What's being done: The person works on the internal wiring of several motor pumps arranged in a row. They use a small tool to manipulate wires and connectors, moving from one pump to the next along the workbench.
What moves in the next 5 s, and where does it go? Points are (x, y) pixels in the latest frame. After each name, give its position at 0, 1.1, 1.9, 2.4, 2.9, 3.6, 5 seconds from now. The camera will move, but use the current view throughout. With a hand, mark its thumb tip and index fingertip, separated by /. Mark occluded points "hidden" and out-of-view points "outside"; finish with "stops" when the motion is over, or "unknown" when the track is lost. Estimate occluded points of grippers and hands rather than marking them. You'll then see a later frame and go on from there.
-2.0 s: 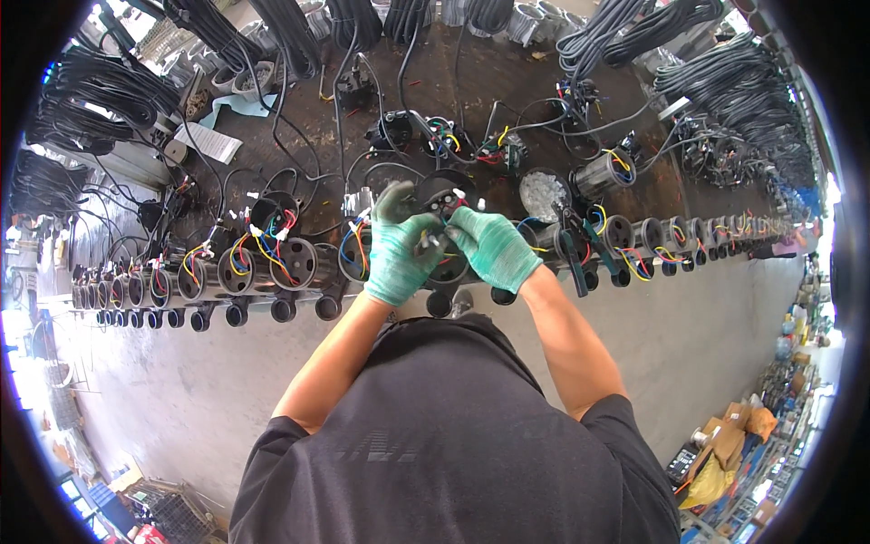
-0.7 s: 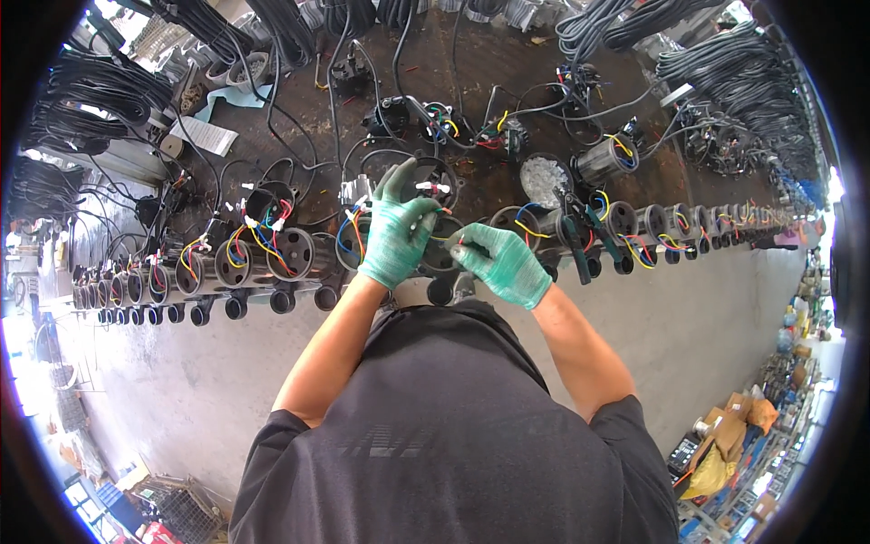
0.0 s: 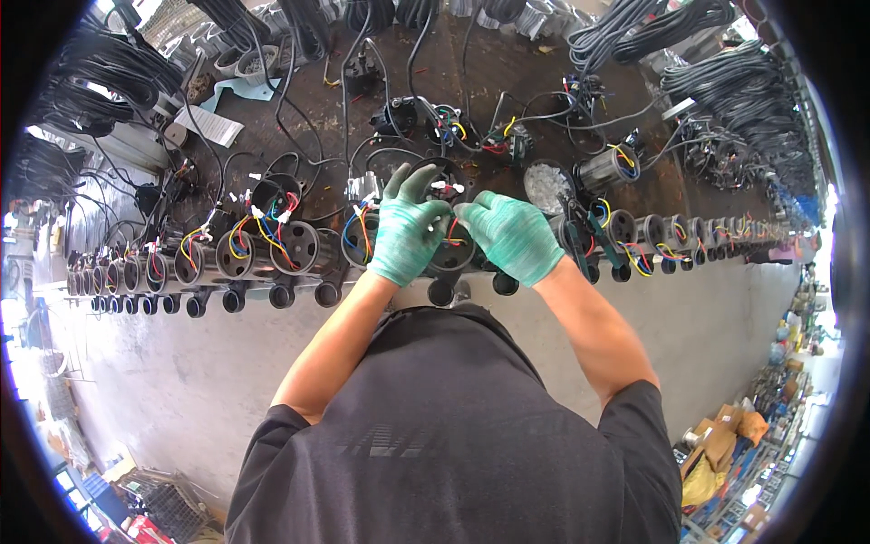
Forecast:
right hand: (467, 227)/(469, 219) (471, 221)/(463, 218) (470, 227)/(468, 211) (470, 222)/(468, 224) (461, 224)/(463, 220) (557, 189)/(553, 180) (460, 219)/(459, 207)

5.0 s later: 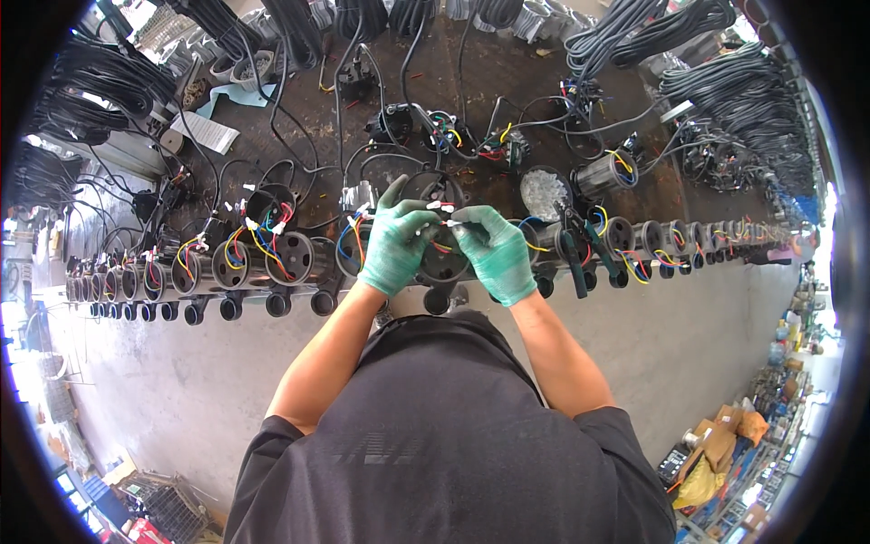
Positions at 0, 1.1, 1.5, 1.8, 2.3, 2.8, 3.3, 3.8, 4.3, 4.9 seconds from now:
green-handled crimping pliers: (576, 248) (573, 236) (474, 248) (470, 246) (464, 248) (462, 243) (456, 240) (468, 242) (458, 242) (571, 221)
left hand: (431, 230)/(439, 219) (431, 229)/(435, 219) (432, 227)/(436, 217) (431, 228)/(435, 217) (429, 232)/(435, 220) (427, 232)/(434, 218) (423, 234)/(431, 220) (427, 237)/(436, 219) (421, 237)/(423, 221) (402, 238)/(406, 225)
right hand: (455, 229)/(454, 216) (573, 270)/(587, 208) (494, 271)/(488, 219) (484, 271)/(482, 221) (473, 277)/(477, 226) (470, 275)/(472, 214) (468, 269)/(468, 223) (489, 275)/(480, 211) (481, 285)/(463, 212) (573, 250)/(574, 193)

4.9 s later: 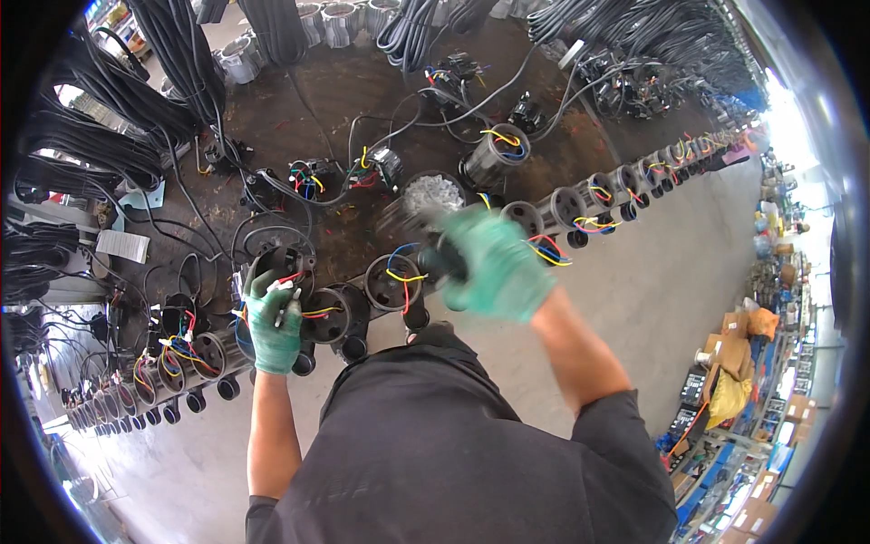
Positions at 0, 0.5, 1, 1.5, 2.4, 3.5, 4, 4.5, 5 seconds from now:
green-handled crimping pliers: (435, 248) (575, 199) (579, 214) (579, 214) (579, 214) (579, 214) (579, 214) hidden hidden
black pump cap with wires and cord: (279, 267) (293, 270) (315, 272) (305, 265) stops
black pump cap with wires and cord: (264, 189) (264, 189) (264, 189) (264, 189) (264, 189) (307, 179) (341, 209) (346, 211) (349, 212)
black pump cap with wires and cord: (306, 180) (306, 180) (306, 180) (306, 180) (306, 180) hidden hidden (360, 93) (377, 96)
left hand: (298, 303)/(296, 290) (319, 305)/(323, 292) (332, 324)/(336, 304) (322, 299)/(322, 280) (299, 286)/(286, 257) unknown
right hand: (461, 269)/(443, 207) (568, 207)/(574, 177) (277, 220)/(274, 221) (208, 117)/(178, 106) (292, 113)/(293, 110) (369, 192)/(351, 175) (328, 146)/(345, 152) (407, 51)/(413, 49) (385, 9)/(379, 16)

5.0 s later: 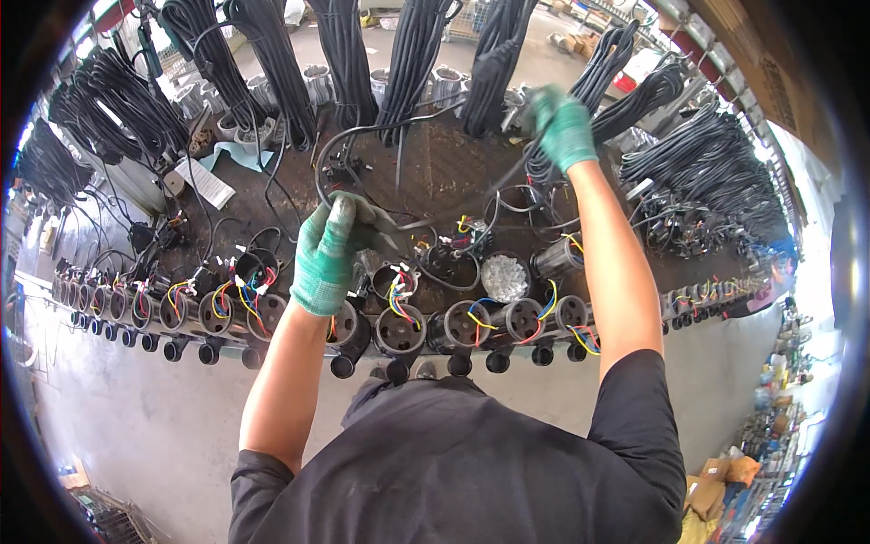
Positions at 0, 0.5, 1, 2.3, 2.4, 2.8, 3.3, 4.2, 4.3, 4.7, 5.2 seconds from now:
black pump cap with wires and cord: (442, 256) hidden hidden (303, 303) (292, 294) (346, 286) (465, 251) (650, 251) (677, 261) (662, 275) (516, 233)
black pump cap with wires and cord: (496, 174) (523, 188) hidden (456, 147) (463, 150) (459, 183) stops
black pump cap with wires and cord: (472, 237) (472, 237) (472, 237) (472, 237) (472, 237) (478, 223) (493, 219) (525, 212) stops
left hand: (350, 198)/(372, 215) (374, 231)/(386, 230) (402, 249)/(348, 201) (148, 404)/(199, 440) (145, 394)/(199, 433) (178, 360)/(248, 417) (365, 164)/(363, 250) (467, 222)/(471, 216) (471, 262)/(479, 240) (379, 226)/(403, 198) (335, 216)/(335, 199)
right hand: (533, 111)/(525, 114) (535, 132)/(529, 126) (423, 148)/(427, 141) (474, 165)/(481, 167) (479, 172)/(484, 170) (491, 222)/(492, 215) (501, 262)/(477, 198) (658, 276)/(671, 265) (678, 297)/(691, 290) (668, 307)/(676, 306) (498, 270)/(497, 263)

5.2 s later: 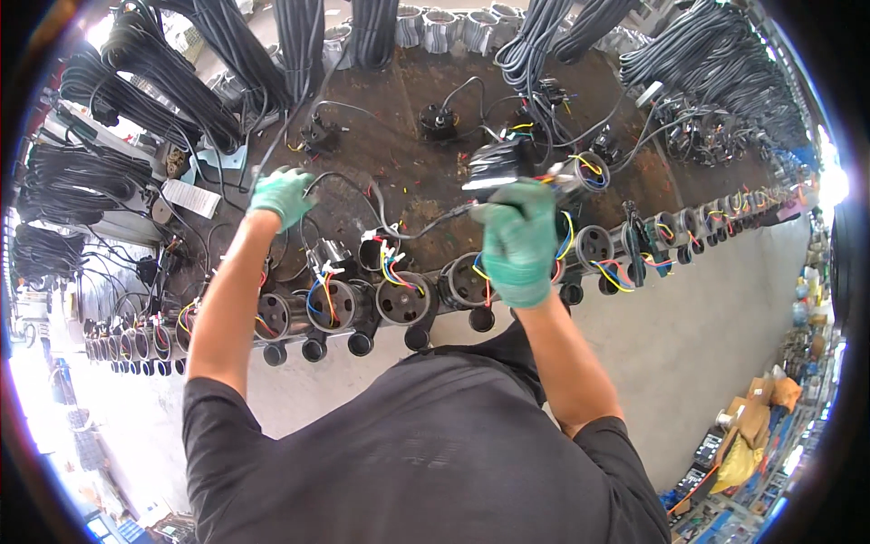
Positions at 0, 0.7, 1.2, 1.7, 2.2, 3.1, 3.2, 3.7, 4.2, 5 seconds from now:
black pump cap with wires and cord: (503, 170) (439, 240) (438, 242) (439, 249) (429, 225) (422, 213) (429, 215) (448, 220) stops
left hand: (314, 196)/(311, 178) (420, 229)/(431, 215) (423, 236)/(434, 225) (416, 238)/(431, 231) (428, 232)/(414, 208) (447, 236)/(454, 229) (453, 239)/(459, 231) (477, 251)/(478, 242) (476, 257)/(478, 248) (475, 265)/(478, 253)
right hand: (489, 218)/(482, 213) (481, 273)/(470, 267) (435, 267)/(435, 256) (478, 183)/(475, 159) (447, 236)/(446, 228) (511, 236)/(502, 222) (515, 247)/(505, 233) (496, 274)/(496, 264) (497, 258)/(496, 249) (498, 262)/(490, 256)

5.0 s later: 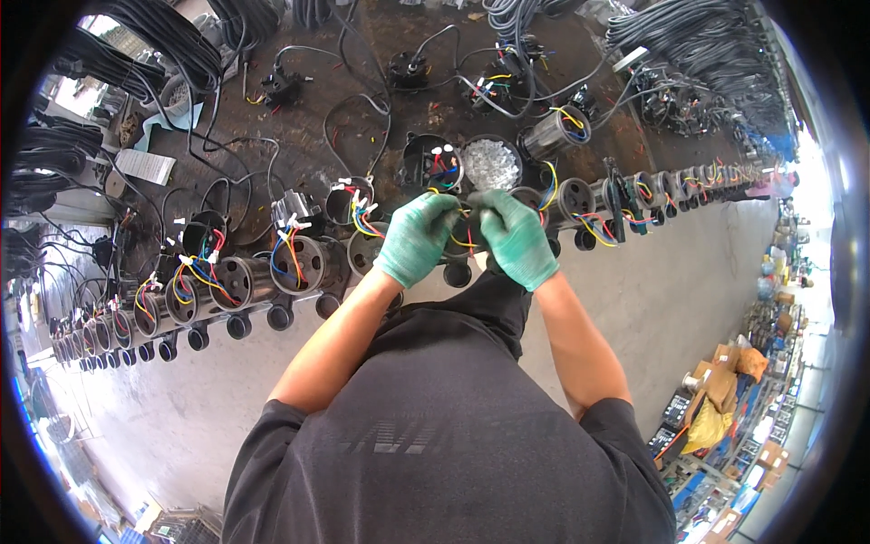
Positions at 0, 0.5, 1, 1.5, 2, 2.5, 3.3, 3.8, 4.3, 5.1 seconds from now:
green-handled crimping pliers: (617, 196) (617, 196) (617, 196) (617, 196) (617, 196) (617, 196) (617, 196) (617, 196) (616, 175) (498, 227)
small translucent wire crimp cap: hidden hidden hidden hidden hidden hidden (485, 193) (461, 202) stops
right hand: (478, 211)/(470, 204) (470, 211)/(465, 218) (470, 216)/(468, 210) (475, 216)/(463, 207) (472, 204)/(470, 196) (495, 174)/(494, 169) (491, 201)/(487, 180) (470, 203)/(469, 192) (601, 178)/(614, 156) (507, 255)/(507, 201)

